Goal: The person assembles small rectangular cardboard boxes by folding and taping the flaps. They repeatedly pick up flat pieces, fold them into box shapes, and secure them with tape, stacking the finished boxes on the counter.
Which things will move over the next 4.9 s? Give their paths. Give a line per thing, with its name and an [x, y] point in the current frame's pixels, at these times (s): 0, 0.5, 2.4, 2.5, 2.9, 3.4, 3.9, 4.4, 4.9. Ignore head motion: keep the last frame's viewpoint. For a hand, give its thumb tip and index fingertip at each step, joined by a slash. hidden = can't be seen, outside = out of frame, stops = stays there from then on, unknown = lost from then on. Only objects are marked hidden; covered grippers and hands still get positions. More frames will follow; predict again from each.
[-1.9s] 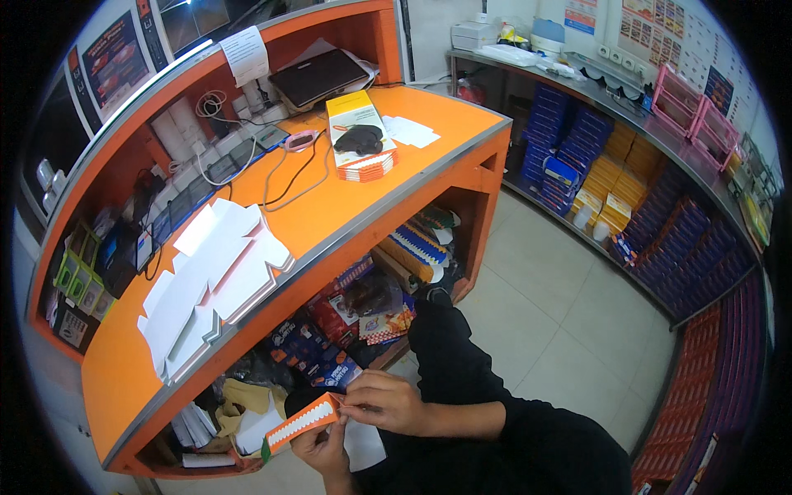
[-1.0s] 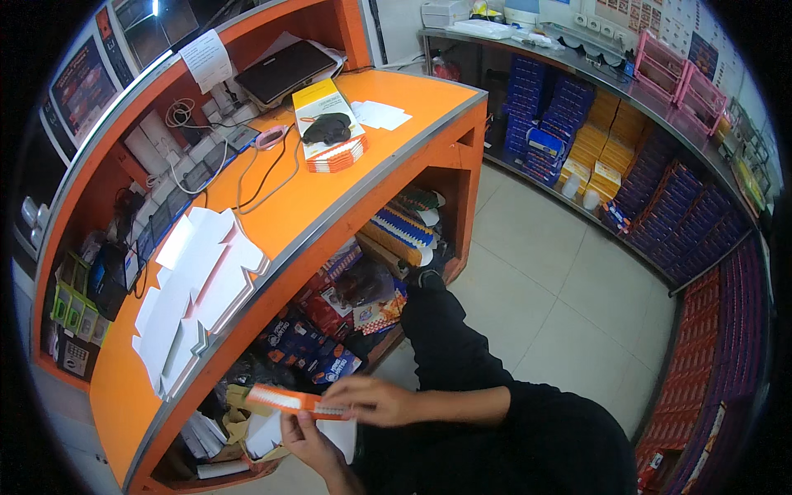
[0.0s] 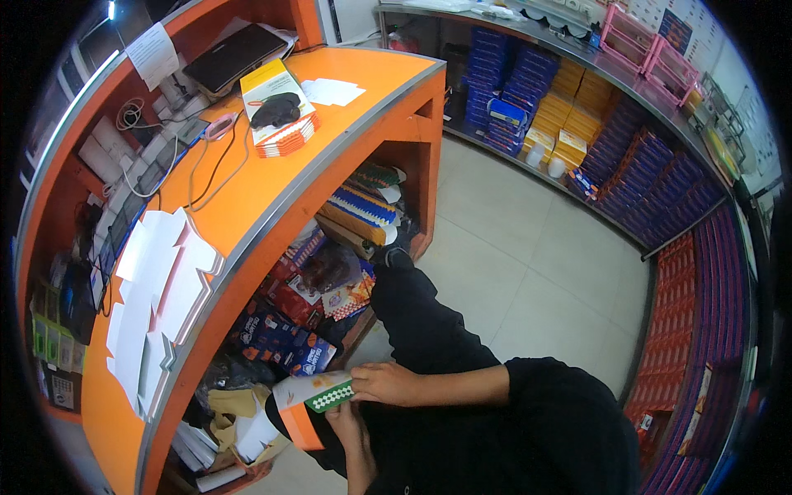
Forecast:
orange, white and yellow cardboard box: [312, 402] [306, 415] [315, 423] [317, 422] [436, 157] [249, 80] [257, 85] [270, 96] [272, 85]
black stone weight: [276, 110] [276, 110] [276, 110] [276, 110] [276, 110] [295, 107] [283, 131] [227, 115] [275, 96]
left hand: [342, 392]/[344, 384] [338, 395]/[342, 385] [267, 438]/[261, 402] [269, 437]/[267, 393] [296, 160]/[267, 136] [320, 119]/[285, 105] [296, 143]/[264, 121] [210, 99]/[229, 104] [287, 104]/[258, 96]
right hand: [357, 399]/[358, 388] [352, 394]/[346, 387] [344, 404]/[331, 399] [348, 404]/[339, 402] [494, 192]/[480, 182] [304, 80]/[281, 79] [303, 83]/[293, 87] [321, 110]/[291, 101] [326, 111]/[297, 110]

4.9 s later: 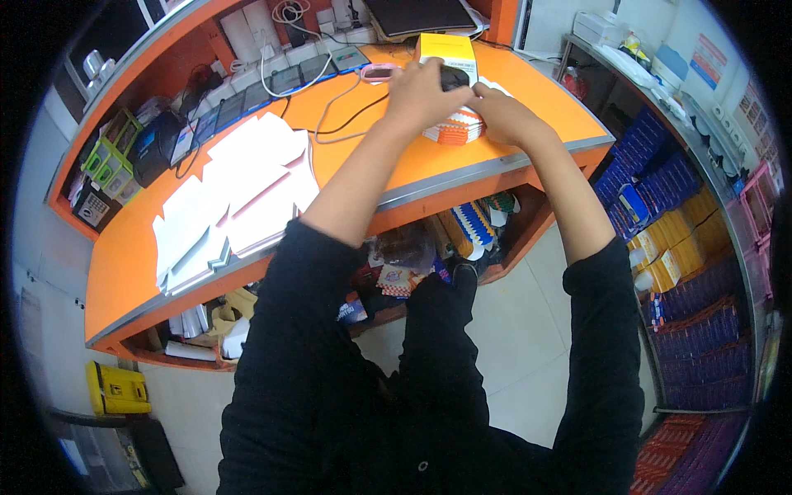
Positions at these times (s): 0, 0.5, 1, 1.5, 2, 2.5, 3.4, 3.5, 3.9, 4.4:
orange, white and yellow cardboard box: [233, 198] [247, 168] [229, 201] [357, 378] [355, 348] [335, 361] [325, 329] [339, 338] [335, 330] [341, 343]
black stone weight: [452, 79] hidden hidden hidden [447, 96] stops
left hand: [459, 94]/[432, 67] [304, 189]/[288, 153] [229, 182]/[227, 168] [359, 379]/[364, 355] [364, 369]/[361, 363] [393, 381]/[390, 366] [377, 377]/[362, 337] [391, 381]/[368, 335] [367, 362]/[363, 349] [363, 362]/[363, 346]
right hand: [489, 119]/[463, 102] [506, 245]/[497, 234] [382, 376]/[374, 361] [381, 391]/[368, 355] [401, 359]/[398, 351] [405, 367]/[406, 360] [384, 350]/[370, 319] [398, 343]/[397, 310] [387, 349]/[388, 334] [373, 363]/[372, 352]

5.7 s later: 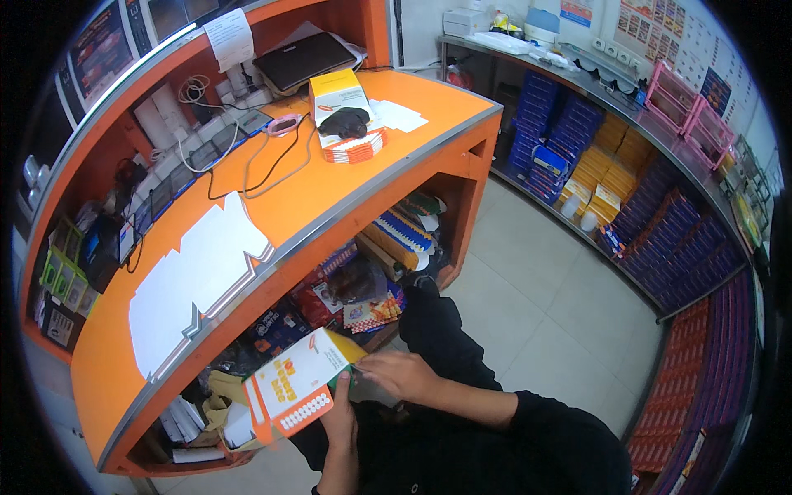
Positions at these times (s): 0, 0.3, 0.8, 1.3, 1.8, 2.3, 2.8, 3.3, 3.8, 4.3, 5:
orange, white and yellow cardboard box: [304, 384] [330, 408] [325, 400] [325, 402] [360, 398] [325, 363] [344, 394] [352, 386] [341, 403] [326, 415] [345, 387]
left hand: [344, 376]/[332, 365] [368, 388]/[352, 375] [354, 392]/[337, 377] [351, 393]/[334, 376] [380, 394]/[361, 377] [366, 387]/[363, 390] [361, 390]/[354, 383] [393, 399]/[390, 393] [359, 389]/[359, 382] [349, 388]/[348, 378] [355, 400]/[354, 386]
right hand: [372, 375]/[361, 363] [364, 377]/[360, 370] [367, 374]/[363, 365] [363, 380]/[348, 369] [372, 362]/[365, 333] [371, 367]/[375, 363] [378, 374]/[370, 365] [375, 379]/[382, 364] [374, 377]/[373, 368] [364, 385]/[357, 378] [365, 389]/[339, 379]

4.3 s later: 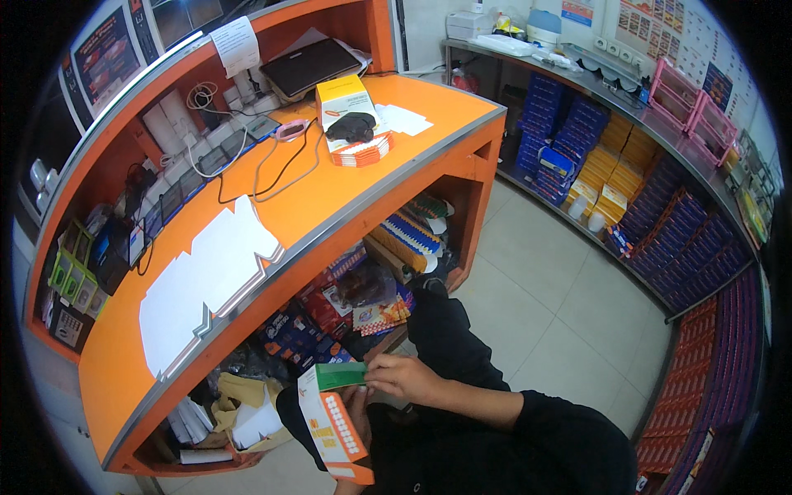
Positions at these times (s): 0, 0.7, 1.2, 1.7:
orange, white and yellow cardboard box: [334, 415] [354, 386] [349, 366] [331, 401]
left hand: [358, 388]/[356, 378] [364, 400]/[363, 386] [343, 389]/[342, 385] [350, 387]/[341, 378]
right hand: [373, 385]/[365, 378] [374, 388]/[348, 378] [367, 376]/[366, 369] [358, 385]/[355, 377]

